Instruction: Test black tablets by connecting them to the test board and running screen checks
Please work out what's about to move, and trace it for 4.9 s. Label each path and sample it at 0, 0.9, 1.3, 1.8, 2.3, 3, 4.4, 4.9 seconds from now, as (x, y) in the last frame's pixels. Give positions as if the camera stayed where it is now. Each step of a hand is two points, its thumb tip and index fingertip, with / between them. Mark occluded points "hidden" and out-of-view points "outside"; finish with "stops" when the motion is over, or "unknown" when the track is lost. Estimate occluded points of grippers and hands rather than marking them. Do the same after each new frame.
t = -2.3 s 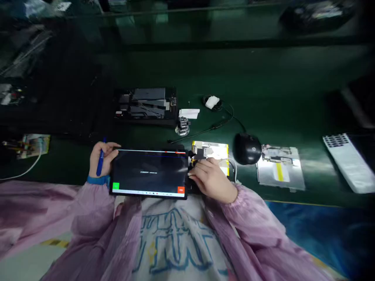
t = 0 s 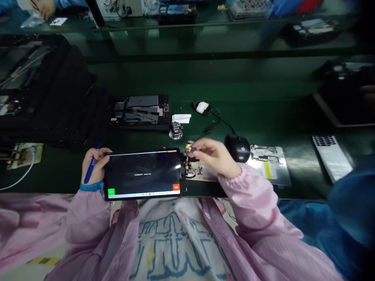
blue pen: (91, 165) (94, 163) (94, 164) (95, 163) (95, 163) (96, 161) (99, 166) (100, 165)
left hand: (111, 157)/(97, 159) (114, 155)/(99, 156) (115, 155)/(99, 156) (114, 155)/(99, 157) (115, 155)/(100, 156) (117, 154)/(101, 154) (116, 161)/(105, 159) (117, 161)/(106, 160)
right hand: (191, 153)/(190, 149) (187, 171)/(183, 170) (187, 172)/(185, 171) (187, 172)/(184, 170) (187, 171)/(184, 170) (188, 171)/(186, 172) (183, 177)/(178, 176) (198, 154)/(195, 150)

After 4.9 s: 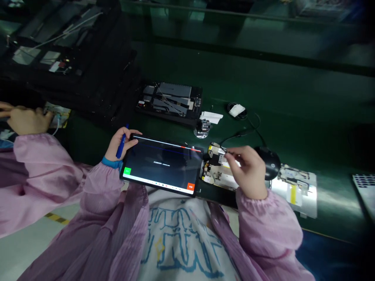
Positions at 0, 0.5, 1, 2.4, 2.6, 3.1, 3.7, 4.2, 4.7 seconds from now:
blue pen: (122, 143) (117, 144) (118, 145) (115, 139) (114, 140) (114, 143) (116, 142) stops
left hand: (139, 142)/(127, 139) (131, 138)/(126, 139) (132, 138)/(127, 139) (130, 134)/(126, 133) (129, 136)/(126, 134) (130, 137)/(126, 137) (133, 137)/(127, 137) stops
right hand: (227, 155)/(225, 151) (123, 206)/(114, 184) (176, 195)/(172, 182) (197, 195)/(205, 186) (198, 193)/(206, 186) (198, 193)/(206, 187) (194, 195)/(202, 185) (193, 193)/(194, 189) (193, 194)/(192, 190)

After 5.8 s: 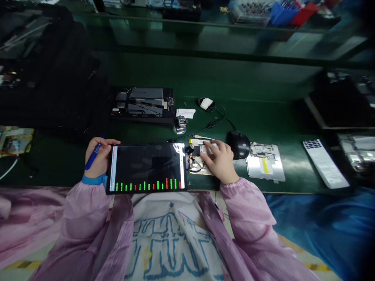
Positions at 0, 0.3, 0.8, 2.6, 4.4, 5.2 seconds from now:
blue pen: (93, 155) (92, 157) (92, 157) (97, 155) (85, 213) (150, 178)
left hand: (112, 145)/(106, 146) (112, 147)/(105, 147) (110, 146)/(104, 147) (113, 147)/(104, 147) (100, 196)/(115, 181) (166, 178)/(165, 181)
right hand: (201, 153)/(204, 143) (199, 160)/(190, 156) (198, 157)/(189, 156) (197, 162)/(193, 158) (164, 169)/(159, 157) (178, 132)/(177, 134)

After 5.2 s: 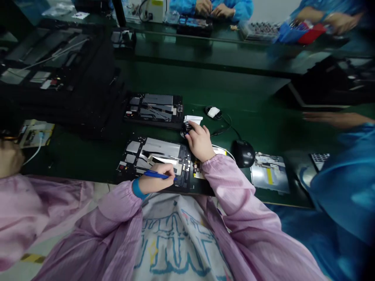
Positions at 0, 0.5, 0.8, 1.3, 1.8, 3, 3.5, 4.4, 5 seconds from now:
black tablet: (157, 162) (157, 162) (157, 162) (157, 162) (157, 164) (178, 71) (155, 66) stops
black tablet: (154, 108) (154, 108) (154, 108) (154, 108) (154, 108) (154, 108) (152, 111) (154, 155) (146, 173)
blue pen: (158, 176) (148, 169) (151, 175) (144, 171) (135, 170) (103, 153) (110, 155) (61, 190) (108, 166)
left hand: (173, 177)/(171, 180) (168, 168)/(163, 170) (171, 173)/(165, 175) (167, 171)/(159, 174) (150, 165)/(150, 166) (112, 141)/(122, 144) (121, 140)/(131, 146) (82, 168)/(89, 168) (123, 158)/(117, 155)
right hand: (186, 135)/(185, 138) (177, 173)/(175, 173) (174, 177)/(173, 178) (173, 178)/(174, 181) (181, 172)/(182, 161) (205, 79)/(211, 72) (158, 107)/(168, 97) (174, 128)/(176, 125) (180, 149)/(176, 142)

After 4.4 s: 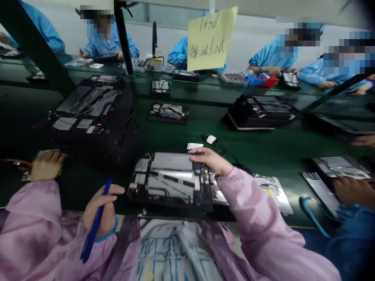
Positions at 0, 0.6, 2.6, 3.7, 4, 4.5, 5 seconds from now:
black tablet: (171, 181) (160, 201) (179, 198) (167, 189) stops
blue pen: (97, 220) (125, 194) (131, 190) (216, 180) (208, 173) (212, 173) (206, 178)
left hand: (115, 197)/(118, 196) (138, 185)/(133, 182) (152, 175)/(139, 177) (221, 178)/(218, 176) (216, 174)/(211, 172) (210, 171)/(213, 171) (207, 174)/(206, 176)
right hand: (188, 157)/(188, 153) (192, 174)/(187, 168) (218, 188)/(208, 179) (225, 180)/(220, 178) (221, 181)/(216, 179) (220, 184)/(215, 183) (217, 185)/(213, 182)

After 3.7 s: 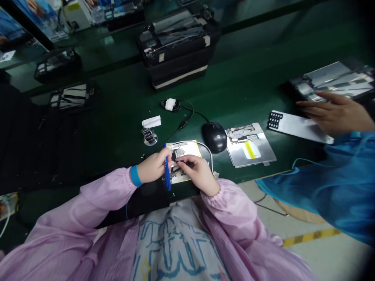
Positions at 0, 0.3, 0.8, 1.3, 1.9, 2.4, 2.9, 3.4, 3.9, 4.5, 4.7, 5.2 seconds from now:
blue pen: (167, 168) (157, 163) (162, 161) (163, 164) (165, 167) (165, 165) (167, 167) (167, 167) (165, 165) (72, 117) (68, 111) (52, 138)
stack of black tablets: (178, 49) (178, 49) (178, 49) (178, 49) (178, 49) (178, 49) (178, 49) (178, 49) (178, 49) (178, 49) (64, 74) (49, 108)
left hand: (173, 163)/(169, 162) (167, 160)/(161, 160) (161, 158)/(162, 158) (164, 159)/(162, 163) (162, 161)/(163, 166) (164, 163)/(165, 164) (164, 165)/(166, 167) (165, 164)/(167, 166) (167, 161)/(163, 163) (67, 105)/(79, 108) (63, 103)/(77, 102) (52, 128)/(71, 130)
right hand: (177, 163)/(174, 162) (176, 165)/(172, 164) (176, 168)/(171, 168) (174, 169)/(170, 168) (173, 177)/(170, 168) (173, 178)/(170, 168) (173, 179)/(170, 169) (171, 179)/(166, 163) (167, 182)/(166, 166) (143, 68)/(141, 77) (127, 61)/(116, 72) (124, 77)/(114, 95)

